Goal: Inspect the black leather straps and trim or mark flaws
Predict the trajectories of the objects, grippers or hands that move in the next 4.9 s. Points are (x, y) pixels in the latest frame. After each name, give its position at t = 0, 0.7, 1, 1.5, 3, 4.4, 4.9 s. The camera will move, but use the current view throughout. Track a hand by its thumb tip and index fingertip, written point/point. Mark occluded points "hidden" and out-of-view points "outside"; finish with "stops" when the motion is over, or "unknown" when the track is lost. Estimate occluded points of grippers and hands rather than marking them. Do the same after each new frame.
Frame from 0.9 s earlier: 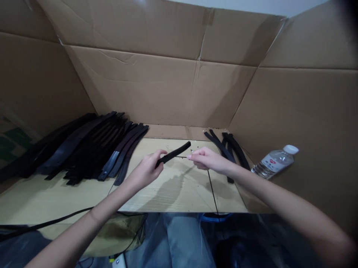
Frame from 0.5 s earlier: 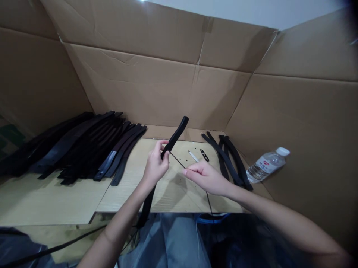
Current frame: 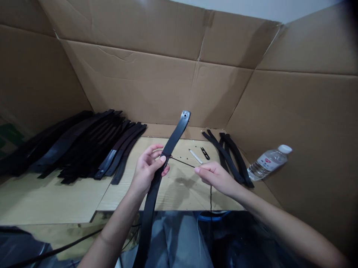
curved black strap: (156, 179) (161, 187) (165, 187) (164, 189) (165, 186) (167, 192) (166, 193)
thin black cord: (191, 165) (186, 173) (195, 184) (198, 196) (191, 184) (194, 181) (203, 198)
left hand: (169, 158)/(164, 149) (175, 166)/(168, 159) (179, 171)/(173, 166) (179, 174)/(174, 168) (176, 169)/(170, 158) (177, 174)/(168, 168) (176, 178)/(176, 172)
right hand: (194, 168)/(212, 179) (187, 175)/(196, 185) (181, 171)/(184, 183) (182, 173)/(182, 179) (182, 179)/(190, 185) (184, 178)/(193, 183) (182, 177)/(178, 179)

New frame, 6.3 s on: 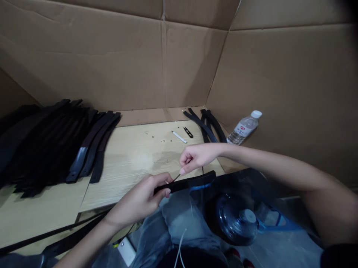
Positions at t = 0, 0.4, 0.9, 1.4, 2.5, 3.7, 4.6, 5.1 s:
curved black strap: (151, 195) (153, 176) (154, 170) (151, 178) (154, 176) (140, 169) (144, 162) (141, 171)
thin black cord: (178, 176) (208, 168) (179, 160) (176, 168) (191, 160) (187, 140) (177, 160) (174, 158)
left hand: (169, 190)/(173, 192) (166, 172)/(171, 166) (164, 160)/(166, 149) (161, 155)/(152, 150) (164, 163)/(167, 155) (158, 161)/(157, 162) (155, 150)/(157, 151) (147, 150)/(145, 139)
right hand: (181, 176)/(195, 168) (184, 159)/(199, 160) (180, 164)/(205, 164) (178, 174)/(199, 179) (169, 156)/(180, 152) (191, 137)/(210, 134) (186, 170)/(210, 170) (182, 162)/(202, 167)

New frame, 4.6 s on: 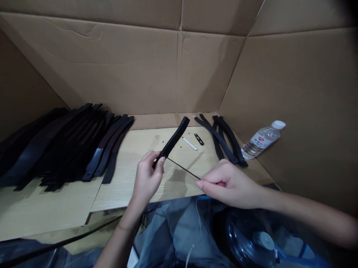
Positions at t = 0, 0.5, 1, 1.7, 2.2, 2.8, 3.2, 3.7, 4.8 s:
curved black strap: (154, 169) (151, 180) (167, 195) (170, 202) (158, 180) (155, 183) (155, 181) (161, 183) (153, 183)
thin black cord: (189, 173) (185, 168) (210, 177) (188, 172) (194, 166) (188, 174) (187, 165) (188, 174) (162, 167)
left hand: (165, 158)/(168, 158) (158, 158)/(157, 146) (180, 179)/(182, 163) (191, 198)/(184, 200) (173, 171)/(173, 165) (164, 159)/(163, 153) (162, 159)/(163, 154) (165, 161)/(167, 160) (146, 147)/(145, 148)
right hand: (198, 184)/(226, 189) (193, 174)/(215, 181) (184, 161)/(201, 166) (189, 167)/(207, 153) (200, 166)/(230, 167) (197, 181)/(220, 191) (194, 169)/(213, 176) (168, 154)/(178, 161) (159, 186)/(167, 180)

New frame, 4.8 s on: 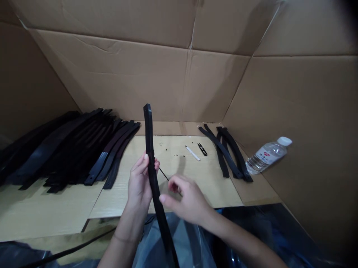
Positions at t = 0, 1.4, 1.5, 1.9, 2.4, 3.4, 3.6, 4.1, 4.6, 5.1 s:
curved black strap: (156, 194) (169, 178) (168, 178) (178, 193) (179, 196) (181, 194) (183, 188) (182, 192) (176, 217) (179, 210)
thin black cord: (166, 177) (174, 204) (173, 203) (169, 178) (170, 187) (171, 195) (172, 199) (171, 198) (164, 199) (167, 208)
left hand: (152, 156)/(151, 157) (151, 169)/(150, 171) (152, 170)/(150, 176) (166, 182)/(168, 186) (168, 189)/(172, 191) (167, 185)/(169, 192) (169, 184)/(170, 192) (172, 184)/(163, 200) (163, 206)/(164, 214) (164, 202)/(159, 212)
right hand: (162, 197)/(170, 191) (189, 198)/(199, 203) (188, 196)/(194, 201) (174, 181)/(169, 197) (173, 185)/(178, 205) (178, 183)/(186, 207) (180, 178)/(187, 202) (177, 177)/(179, 204) (166, 204)/(164, 217) (169, 200)/(171, 209)

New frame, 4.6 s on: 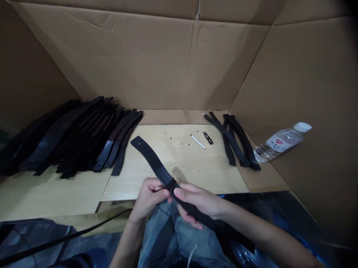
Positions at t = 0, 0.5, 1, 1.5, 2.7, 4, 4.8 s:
curved black strap: (183, 202) (186, 195) (188, 174) (195, 148) (166, 134) stops
thin black cord: (171, 185) (174, 193) (182, 191) (186, 177) (166, 152) (167, 156) (167, 160)
left hand: (170, 192)/(171, 198) (171, 188)/(166, 197) (172, 169)/(174, 177) (183, 136)/(178, 145) (151, 127)/(154, 129) (153, 129)/(155, 132) (157, 127)/(151, 137)
right hand: (173, 190)/(171, 202) (176, 186)/(178, 194) (178, 165)/(182, 174) (185, 142)/(178, 136) (195, 144)/(189, 142) (189, 142)/(193, 140) (191, 145)/(188, 142)

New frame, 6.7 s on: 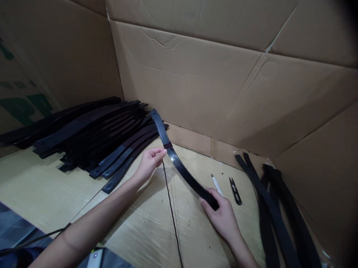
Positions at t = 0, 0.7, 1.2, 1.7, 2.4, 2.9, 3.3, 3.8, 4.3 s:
thin black cord: (172, 209) (171, 210) (171, 211) (171, 213) (174, 216) (173, 216) (174, 219) (175, 219) (172, 219)
right hand: (202, 198)/(201, 196) (210, 197)/(206, 191) (207, 197)/(203, 192) (211, 196)/(205, 191) (195, 206)/(192, 202) (196, 206)/(192, 205) (193, 203)/(191, 203) (208, 202)/(200, 192) (206, 196)/(203, 186)

